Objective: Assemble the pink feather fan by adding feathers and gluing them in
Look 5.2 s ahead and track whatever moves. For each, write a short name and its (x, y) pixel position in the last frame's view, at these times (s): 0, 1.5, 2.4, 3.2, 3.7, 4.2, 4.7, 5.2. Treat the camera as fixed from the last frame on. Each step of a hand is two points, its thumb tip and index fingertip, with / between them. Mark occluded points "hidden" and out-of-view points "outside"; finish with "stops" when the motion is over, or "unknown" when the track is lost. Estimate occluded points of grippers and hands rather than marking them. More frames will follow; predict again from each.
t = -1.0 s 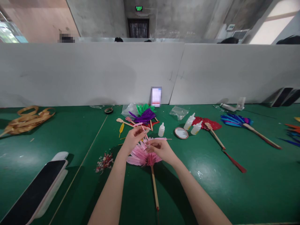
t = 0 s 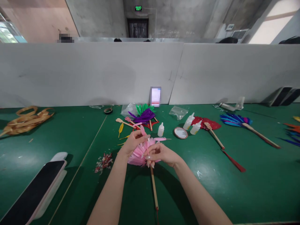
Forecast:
pink feather: (143, 131) (134, 127) (124, 149) (154, 160) (171, 146) (165, 145) (162, 148) (162, 148)
left hand: (150, 136)/(146, 139) (137, 126)/(134, 131) (130, 151)/(129, 149) (148, 154)/(150, 143) (132, 193)/(133, 186) (134, 191)/(136, 184) (143, 184)/(146, 171) (148, 174)/(149, 162)
right hand: (148, 159)/(143, 157) (158, 140)/(158, 143) (159, 161)/(153, 150) (156, 166)/(157, 167) (167, 147)/(168, 154) (161, 148)/(163, 153) (160, 148)/(161, 150) (164, 139)/(164, 140)

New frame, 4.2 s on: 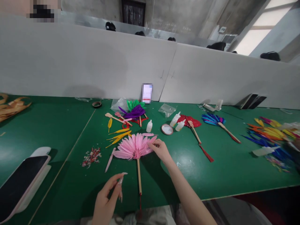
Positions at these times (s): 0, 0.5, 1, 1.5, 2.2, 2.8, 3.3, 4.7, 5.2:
small white glue bottle with yellow label: (150, 126) (150, 126) (150, 126) (150, 126) (150, 126) (150, 126) (150, 126) (167, 143) (168, 143)
left hand: (121, 182)/(123, 176) (130, 175)/(133, 164) (134, 167)/(136, 156) (132, 168)/(134, 158) (136, 166)/(137, 154) (139, 167)/(140, 154) (137, 166)/(139, 153) (139, 155)/(140, 152) (138, 154)/(140, 154)
right hand: (148, 143)/(149, 147) (147, 143)/(148, 145) (152, 136)/(151, 136) (151, 136)/(151, 137) (151, 139)/(154, 142) (157, 137)/(155, 141) (156, 136)/(155, 139) (165, 146)/(167, 142) (165, 146)/(167, 142)

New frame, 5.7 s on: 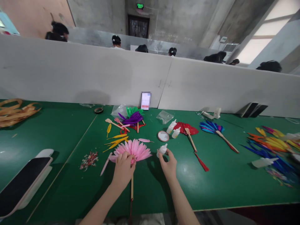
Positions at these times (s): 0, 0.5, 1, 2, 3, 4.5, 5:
small white glue bottle with yellow label: (163, 150) (165, 149) (165, 148) (164, 148) (133, 170) hidden (132, 150)
left hand: (133, 160)/(135, 160) (135, 157)/(136, 156) (145, 153)/(147, 150) (153, 133)/(155, 133) (131, 174)/(140, 163) unknown
right hand: (160, 152)/(162, 149) (161, 152)/(164, 149) (162, 151)/(165, 148) (161, 151)/(164, 148) (137, 168)/(132, 174) unknown

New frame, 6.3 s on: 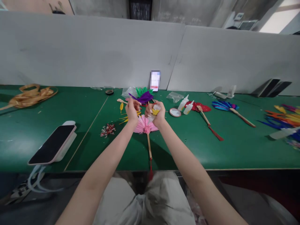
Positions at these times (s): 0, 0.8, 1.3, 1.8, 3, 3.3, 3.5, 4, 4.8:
small white glue bottle with yellow label: (155, 110) (156, 116) (154, 116) (157, 117) (151, 113) (155, 113) (153, 113) (152, 115) (155, 112)
left hand: (131, 96)/(139, 105) (155, 112)/(156, 107) (152, 110)/(154, 106) (156, 114)/(157, 107) (156, 115)/(152, 103) (155, 119)/(153, 103) (153, 115)/(153, 104) (150, 111)/(150, 105) (150, 117)/(150, 111)
right hand: (158, 99)/(154, 110) (159, 107)/(155, 114) (158, 107)/(154, 113) (159, 106)/(155, 116) (156, 100)/(149, 112) (160, 100)/(154, 105) (163, 100)/(154, 101) (153, 105)/(155, 102) (169, 98)/(152, 100)

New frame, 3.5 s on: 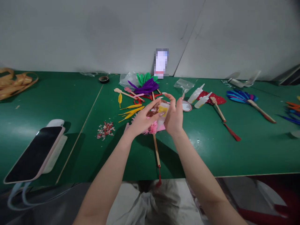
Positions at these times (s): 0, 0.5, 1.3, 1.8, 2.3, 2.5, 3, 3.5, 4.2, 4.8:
small white glue bottle with yellow label: (163, 112) (161, 115) (166, 111) (168, 114) (166, 119) (163, 124) (163, 111) (165, 110) (163, 110) (159, 112)
left hand: (162, 115)/(162, 99) (158, 109)/(157, 100) (158, 115)/(158, 109) (155, 112)/(160, 108) (157, 116)/(159, 112) (155, 115)/(157, 114) (152, 115)/(154, 113) (162, 120)/(161, 116) (168, 119)/(167, 112) (166, 120)/(164, 112)
right hand: (180, 96)/(165, 96) (164, 102)/(165, 97) (189, 94)/(163, 96) (190, 97)/(159, 100) (190, 112)/(157, 102) (190, 119)/(155, 102) (183, 106)/(161, 101) (166, 108)/(167, 102) (167, 109)/(157, 104) (161, 118)/(155, 106)

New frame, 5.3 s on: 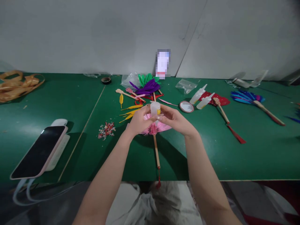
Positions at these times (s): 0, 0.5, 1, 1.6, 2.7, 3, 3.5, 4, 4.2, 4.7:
left hand: (163, 117)/(160, 111) (163, 118)/(160, 114) (161, 118)/(161, 116) (162, 118)/(161, 118) (161, 119)/(160, 112) (161, 118)/(160, 114) (166, 126)/(161, 100) (164, 127)/(164, 107) (164, 127)/(165, 106) (165, 125)/(165, 111)
right hand: (157, 120)/(150, 105) (157, 120)/(150, 107) (156, 120)/(151, 109) (154, 119)/(151, 111) (157, 125)/(154, 108) (158, 124)/(154, 108) (154, 126)/(151, 114) (153, 124)/(151, 114) (153, 125)/(151, 112) (155, 124)/(151, 116)

